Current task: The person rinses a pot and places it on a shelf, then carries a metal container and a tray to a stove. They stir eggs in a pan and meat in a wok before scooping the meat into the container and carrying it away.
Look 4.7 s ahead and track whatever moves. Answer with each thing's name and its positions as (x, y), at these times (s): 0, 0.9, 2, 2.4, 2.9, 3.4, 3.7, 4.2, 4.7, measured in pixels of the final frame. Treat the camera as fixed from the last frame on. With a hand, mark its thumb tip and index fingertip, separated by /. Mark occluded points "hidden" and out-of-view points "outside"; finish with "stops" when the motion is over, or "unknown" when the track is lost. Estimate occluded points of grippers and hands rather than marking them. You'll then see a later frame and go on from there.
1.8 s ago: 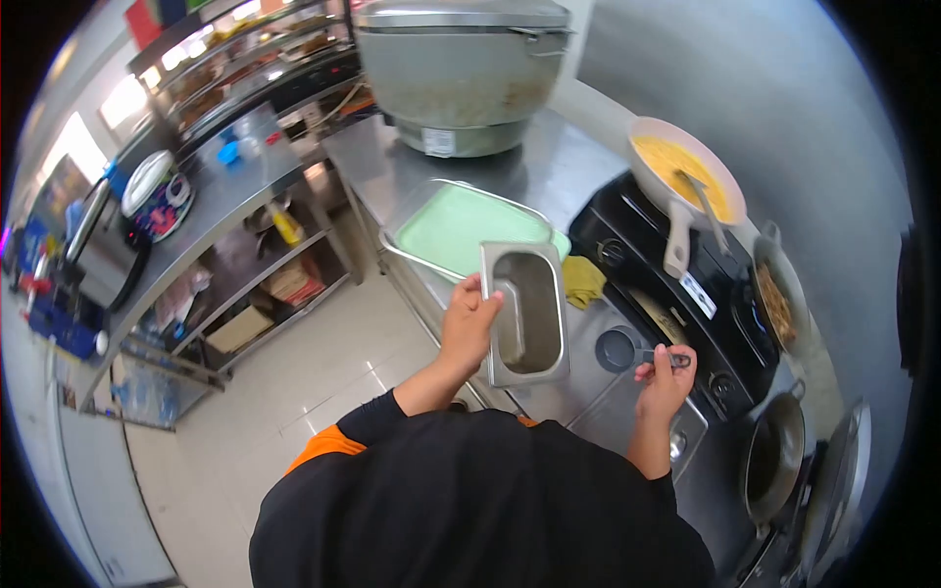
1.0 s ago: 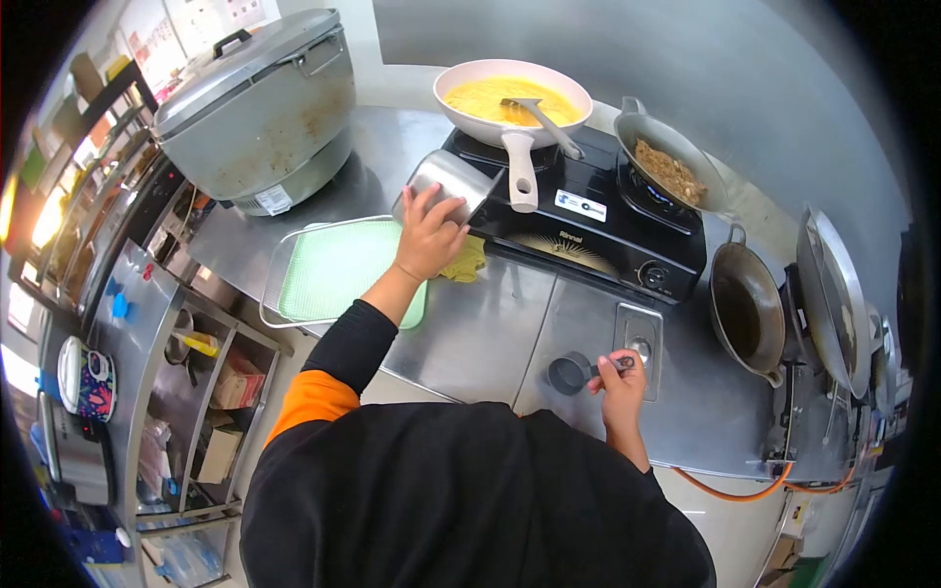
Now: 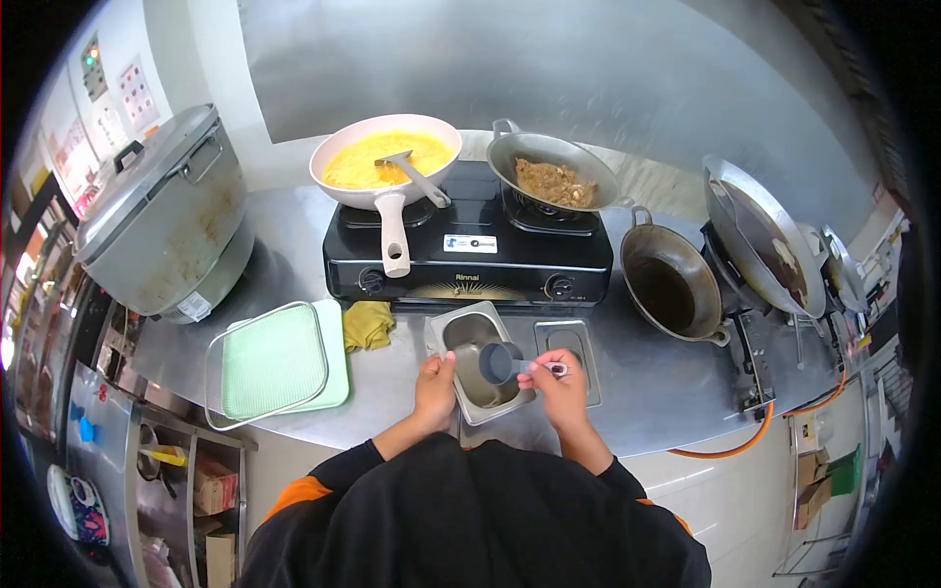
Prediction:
rectangular steel food container: (479, 362) (495, 351) stops
dark gray ladle: (512, 365) (575, 176) (554, 164) (549, 169) (534, 172) (564, 157) (574, 166) (531, 308) (497, 375)
left hand: (448, 355)/(456, 364) (380, 424)/(364, 420) (386, 421)/(365, 414) (388, 421)/(367, 413) (387, 421)/(369, 415) (386, 420)/(370, 415) (387, 421)/(371, 415) (383, 431)/(370, 424) (380, 430)/(371, 428)
right hand: (536, 364)/(541, 360) (580, 166)/(585, 167) (555, 153)/(560, 154) (553, 160)/(558, 162) (534, 155)/(539, 156) (564, 148)/(569, 150) (575, 168)/(580, 168) (555, 287)/(554, 290) (436, 233)/(448, 207)

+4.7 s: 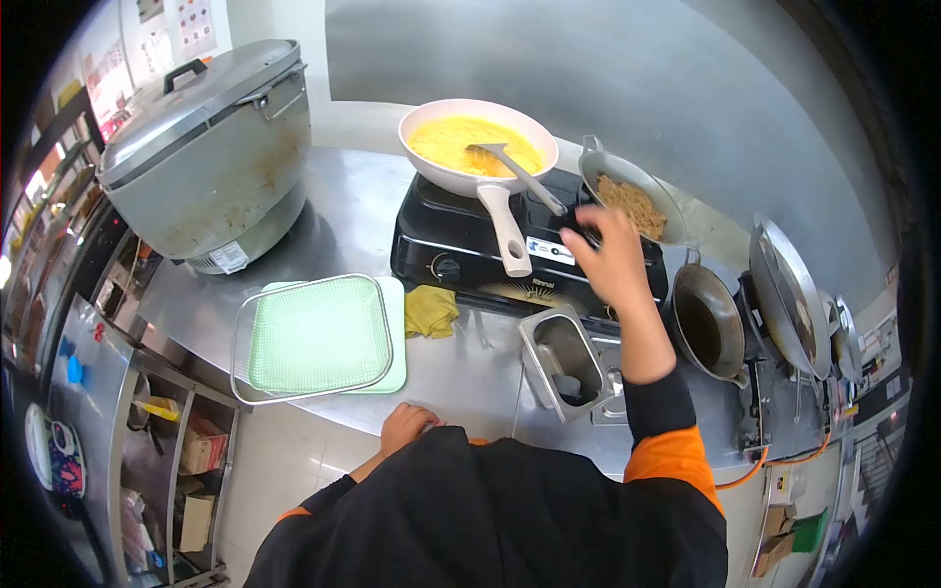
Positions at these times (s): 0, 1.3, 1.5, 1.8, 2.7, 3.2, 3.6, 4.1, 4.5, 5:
gray slotted spatula: (518, 172) (524, 139) (482, 161) (448, 136) (536, 155) (517, 135) (512, 115) (537, 148) (508, 127) (509, 129)
left hand: (442, 426)/(433, 422) (502, 216)/(521, 235) (523, 229)/(520, 224) (522, 232)/(525, 227) (521, 231)/(519, 221) stops
right hand: (569, 244)/(582, 221) (591, 152)/(584, 147) (536, 169)/(531, 158) (468, 148)/(468, 152) (582, 152)/(579, 151) (545, 153)/(548, 153) (567, 114)/(554, 108) (570, 158)/(572, 161) (533, 148)/(535, 149) (577, 117)/(564, 108)

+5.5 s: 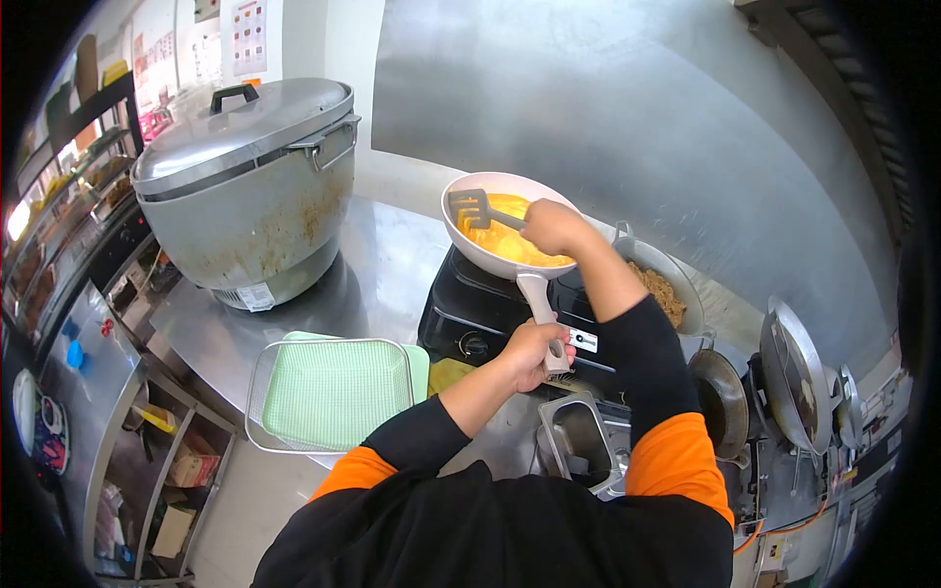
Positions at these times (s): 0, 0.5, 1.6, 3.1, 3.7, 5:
gray slotted spatula: (496, 216) hidden (529, 212) (526, 216) (569, 234) (556, 197)
left hand: (567, 331)/(559, 317) (559, 324)/(560, 316) (539, 326)/(537, 319) (522, 330)/(523, 320) (522, 329)/(524, 321) (529, 337)/(530, 323)
right hand: (528, 232)/(536, 235) (528, 201)/(528, 195) (553, 235)/(550, 237) (549, 242)/(545, 243) (628, 249)/(621, 238) (595, 187)/(595, 188)

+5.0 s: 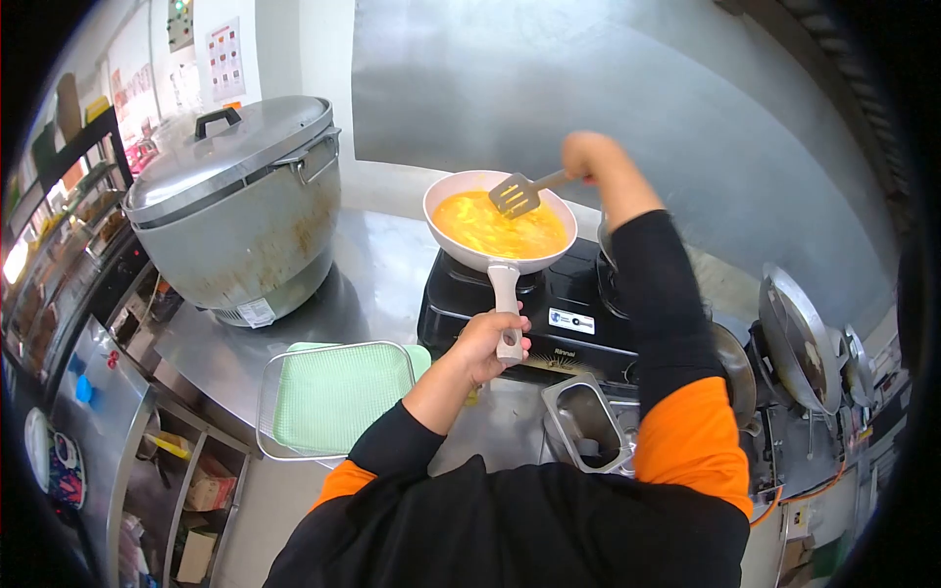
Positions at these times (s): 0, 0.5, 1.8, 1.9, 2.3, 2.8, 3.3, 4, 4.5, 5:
gray slotted spatula: (535, 185) (550, 223) (566, 221) (564, 216) (523, 196) (505, 200) (536, 225) (552, 203) (501, 194) (578, 205)
right hand: (572, 171)/(573, 172) (579, 235)/(581, 237) (605, 229)/(608, 231) (595, 237)/(597, 237) (556, 219)/(556, 215) (555, 211)/(549, 203) (585, 235)/(586, 233) (597, 220)/(593, 217) (548, 202)/(541, 199) (633, 197)/(630, 184)

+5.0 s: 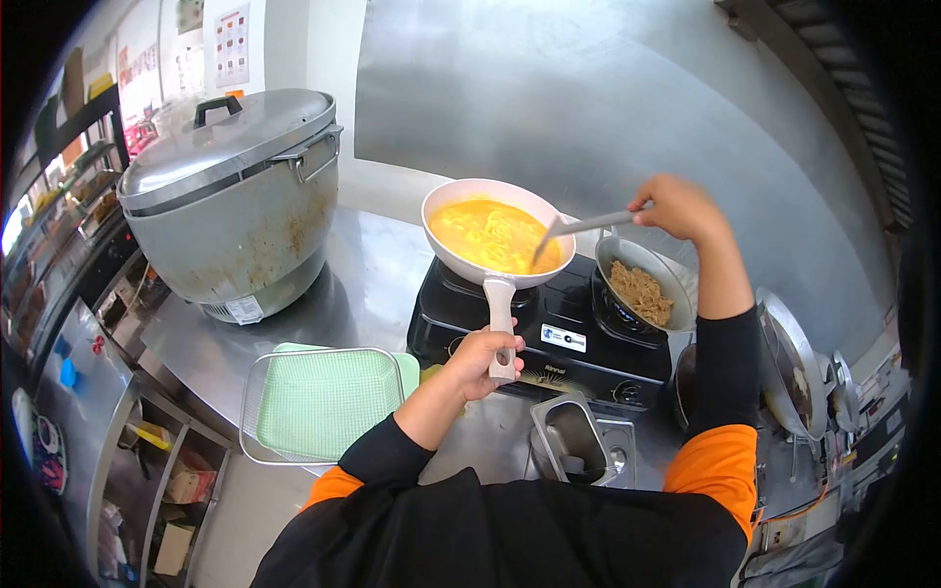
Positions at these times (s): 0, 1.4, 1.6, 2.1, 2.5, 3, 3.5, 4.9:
gray slotted spatula: (582, 225) (492, 203) (531, 201) (496, 244) (465, 208) (522, 213) (525, 255) (541, 242)
right hand: (639, 221)/(636, 208) (537, 215)/(535, 212) (590, 210)/(591, 202) (548, 254)/(558, 260) (488, 232)/(487, 233) (535, 205)/(536, 206) (577, 261)/(574, 260) (584, 260)/(580, 258)

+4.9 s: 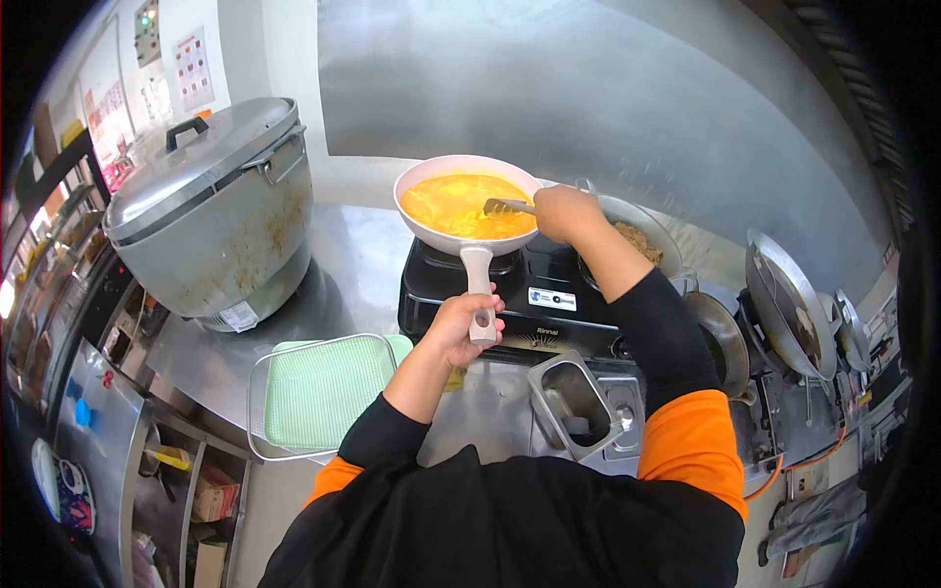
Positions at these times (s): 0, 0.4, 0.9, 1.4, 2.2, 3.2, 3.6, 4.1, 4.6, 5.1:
dark gray ladle: (575, 425) (575, 425) (575, 425) (575, 425) (597, 431) (706, 251) (680, 241) (650, 231) (636, 229) (643, 237)
gray slotted spatula: (513, 206) (471, 195) (485, 227) (505, 240) stops
left hand: (495, 299)/(494, 288) (495, 298)/(496, 287) (489, 291)/(494, 293) (441, 425)/(453, 434) (474, 457)/(461, 452) stops
right hand: (552, 215)/(549, 214) (509, 215)/(504, 212) (531, 264)/(530, 254) (655, 290)/(652, 288) (612, 435)/(608, 420) (722, 267)/(718, 264) (661, 242)/(658, 243) (661, 231)/(658, 231) (649, 232)/(649, 230) (660, 243)/(659, 242)

